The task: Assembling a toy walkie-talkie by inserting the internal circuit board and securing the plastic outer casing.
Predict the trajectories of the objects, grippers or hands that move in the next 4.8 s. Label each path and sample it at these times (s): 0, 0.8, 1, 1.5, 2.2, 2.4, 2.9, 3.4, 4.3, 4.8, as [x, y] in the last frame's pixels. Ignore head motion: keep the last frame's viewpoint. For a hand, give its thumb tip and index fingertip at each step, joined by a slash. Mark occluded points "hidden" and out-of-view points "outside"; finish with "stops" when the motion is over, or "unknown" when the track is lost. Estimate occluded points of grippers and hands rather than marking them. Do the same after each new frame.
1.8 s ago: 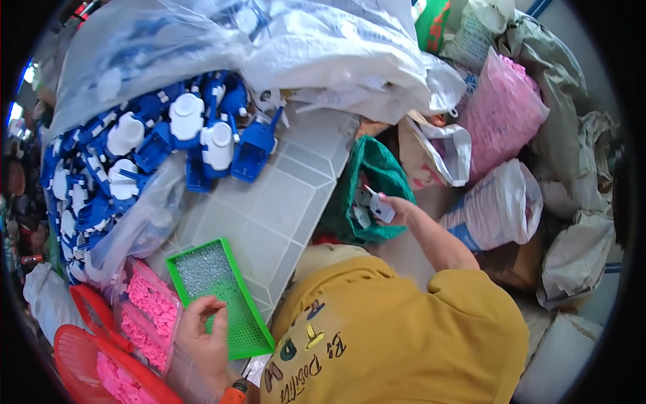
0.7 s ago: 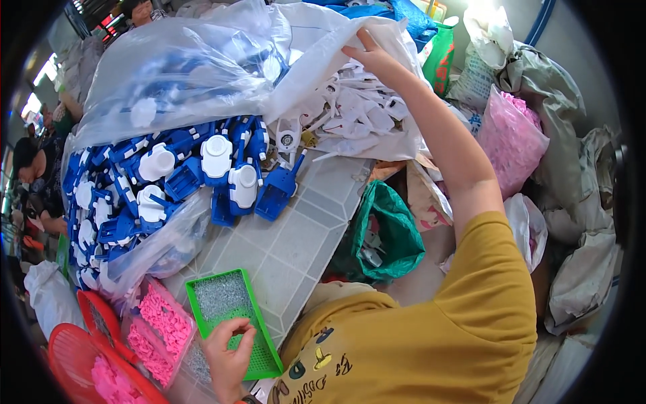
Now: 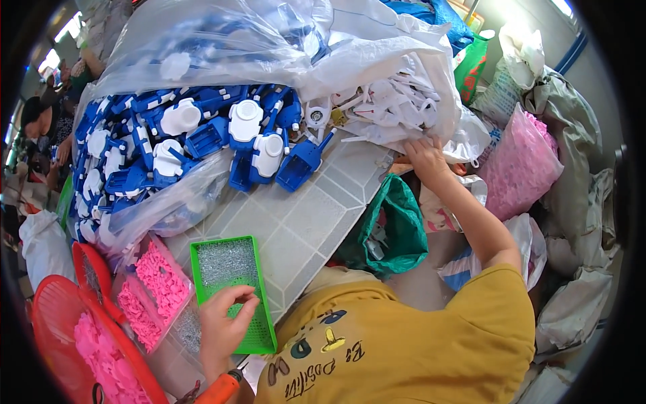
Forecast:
white woven sack of casings: [384, 81] [378, 92] [389, 96] [379, 99] [377, 69] [368, 67] [364, 81] stops
blue and white walkie-talkie: [245, 121] [245, 121] [245, 121] [245, 121] [245, 121] [245, 121] [182, 152] [119, 142] hidden hidden
blue and white walkie-talkie: [266, 156] [266, 156] [266, 156] [266, 156] [266, 156] [266, 156] [266, 156] [266, 156] [248, 144] [201, 152]
blue walkie-talkie with open battery bay: [300, 165] [300, 165] [300, 165] [300, 165] [300, 165] [300, 165] [300, 165] [296, 166] [287, 190] [278, 204]
left hand: [251, 301]/[246, 291] [253, 293]/[248, 282] [252, 281]/[247, 272] [292, 204]/[256, 153] [267, 176]/[256, 147] [257, 187]/[252, 159] [195, 193]/[192, 161] [134, 146]/[114, 122] [263, 176]/[266, 143] [202, 193]/[201, 155]
right hand: [413, 154]/[409, 145] [362, 175]/[357, 163] [448, 111]/[473, 102] [403, 107]/[420, 95] [386, 79]/[393, 65] [396, 85]/[399, 74] [330, 188]/[330, 152] [285, 196]/[294, 145] [287, 204]/[266, 154] [296, 235]/[244, 186]

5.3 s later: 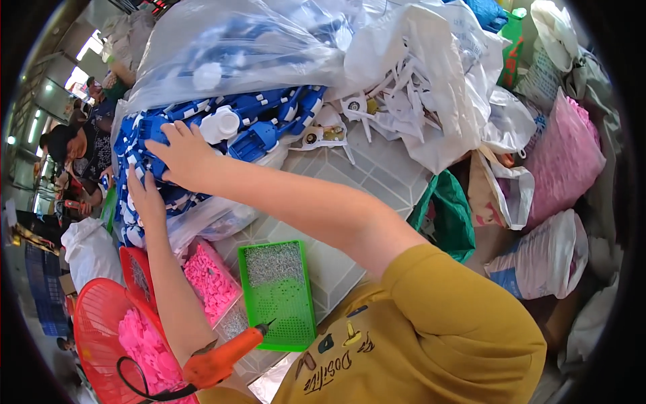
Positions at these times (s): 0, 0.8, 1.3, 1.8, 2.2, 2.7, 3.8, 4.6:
blue walkie-talkie with open battery bay: [158, 136] [170, 166] stops
white front shell with speaker: [313, 138] [313, 138] [333, 237] [274, 227] [250, 247] [237, 263] [260, 261] [269, 262]
white back shell with circuit board: [331, 129] [331, 129] [336, 214] [302, 223] [272, 238] [243, 247] [250, 243] [254, 247]
left hand: [146, 172]/[131, 163] [285, 243]/[286, 224] [331, 260]/[328, 220] [282, 228]/[284, 215] [242, 247]/[251, 229] [233, 266]/[229, 250] [266, 264]/[248, 242] [275, 259]/[241, 248]
right hand: [165, 176]/[148, 139] [363, 172]/[356, 160] [370, 222]/[360, 214] [377, 184]/[371, 165] [294, 229]/[272, 221] [260, 214]/[241, 226] [279, 248]/[256, 214] [295, 259]/[264, 225]

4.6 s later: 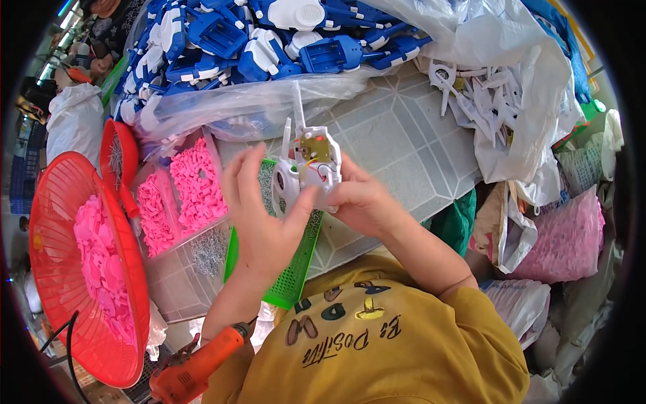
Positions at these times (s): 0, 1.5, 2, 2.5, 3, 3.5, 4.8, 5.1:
white front shell with speaker: [287, 187] [307, 188] [300, 185] [328, 189] [358, 223] [310, 233] [296, 240] [296, 241]
white back shell with circuit board: [318, 162] [342, 163] [342, 157] [337, 153] [330, 183] [283, 197] [274, 200] [276, 200]
left hand: [306, 188]/[270, 157] [305, 198]/[280, 156] [294, 189]/[278, 163] [316, 215]/[321, 197] [325, 264]/[319, 247] [174, 182]/[172, 175] [247, 170]/[251, 159] [251, 167]/[256, 157]
right hand: [332, 199]/[304, 142] [355, 173]/[328, 130] [350, 168]/[328, 123] [341, 164]/[331, 119] [323, 187]/[299, 164] [275, 202]/[255, 181] [270, 205]/[253, 170] [271, 205]/[253, 171]

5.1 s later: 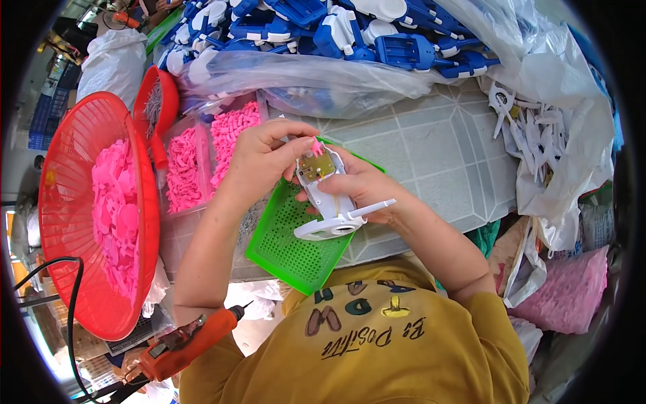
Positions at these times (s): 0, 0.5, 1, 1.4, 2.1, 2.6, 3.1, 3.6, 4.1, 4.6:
white back shell with circuit board: [323, 181] [324, 181] [324, 180] [324, 180] [335, 179] stops
pink knob: [317, 147] [319, 148] [318, 145] [319, 147] [328, 138] [330, 137] [333, 131] [339, 129] [334, 132] [336, 136]
pink side button: hidden hidden hidden hidden hidden hidden [246, 151] [307, 175] [305, 169] [309, 161]
left hand: [308, 142]/[314, 133] [310, 140]/[316, 132] [308, 137]/[318, 133] [308, 139]/[318, 137] [190, 165]/[188, 163] [190, 159]/[185, 157] [237, 154]/[240, 139] [302, 178]/[304, 158] [301, 172]/[298, 155] [306, 165]/[305, 151]
right hand: [321, 185]/[305, 146] [321, 185]/[306, 149] [321, 185]/[305, 151] [322, 188]/[307, 147] [332, 181]/[314, 153] [334, 180]/[316, 151] [334, 173]/[314, 147] [332, 170]/[321, 141] [330, 176]/[321, 141] [329, 180]/[322, 138]

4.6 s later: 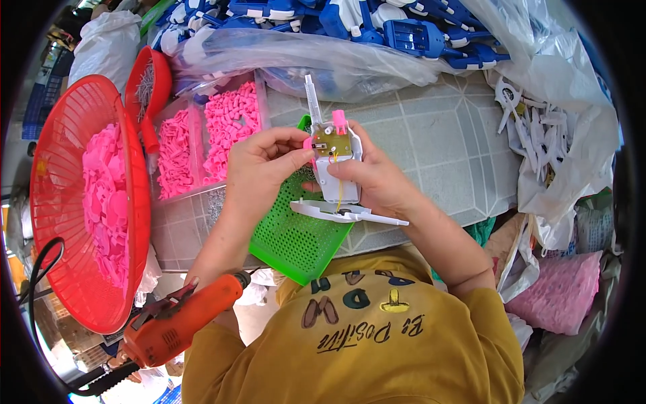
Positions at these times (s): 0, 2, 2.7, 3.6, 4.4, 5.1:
white front shell with speaker: [329, 211] [355, 228] [361, 169] [332, 155] [331, 155] [344, 157]
white back shell with circuit board: [337, 162] [355, 179] [389, 122] [364, 135] [356, 138] [361, 151]
pink knob: [339, 121] [358, 133] [415, 84] [361, 100] [351, 104] [358, 113]
pink side button: [309, 146] hidden [370, 94] hidden hidden hidden
left hand: [306, 151]/[304, 136] [333, 153]/[329, 143] [348, 187]/[347, 128] [336, 165]/[330, 127] [331, 171]/[330, 135] [345, 174]/[337, 137]
right hand: [330, 168]/[322, 123] [346, 182]/[332, 143] [385, 119]/[376, 85] [356, 145]/[357, 105] [352, 150]/[356, 113] [360, 140]/[358, 120]

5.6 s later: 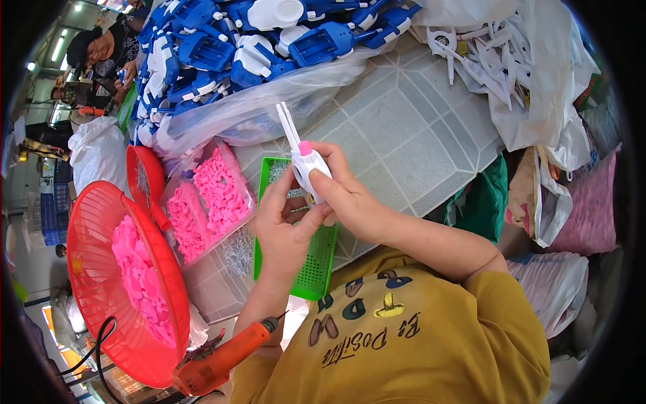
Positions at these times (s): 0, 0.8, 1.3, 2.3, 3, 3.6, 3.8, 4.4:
white front shell with speaker: [303, 177] [341, 174] [335, 173] [324, 169] [325, 164] [315, 196] [309, 207] [325, 235]
white back shell with circuit board: [316, 172] [329, 179] [340, 167] [335, 170] [335, 164] [344, 165] [336, 177] [331, 196]
pink knob: [305, 148] [367, 126] [357, 126] [334, 129] [337, 128] [344, 120] [331, 132] [317, 152]
pink side button: hidden [325, 154] [312, 152] [306, 146] [312, 147] [317, 148] [308, 164] [305, 181]
left hand: [326, 205]/[291, 163] [351, 206]/[309, 182] [330, 201]/[314, 190] [339, 200]/[307, 158] [334, 201]/[304, 160] [313, 221]/[294, 182] [291, 209]/[284, 181] [297, 181]/[293, 172]
right hand: [305, 177]/[304, 151] [344, 144]/[325, 130] [338, 151]/[323, 132] [350, 134]/[316, 132] [352, 135]/[316, 129] [356, 117]/[319, 132] [344, 125]/[308, 151] [329, 145]/[301, 175]

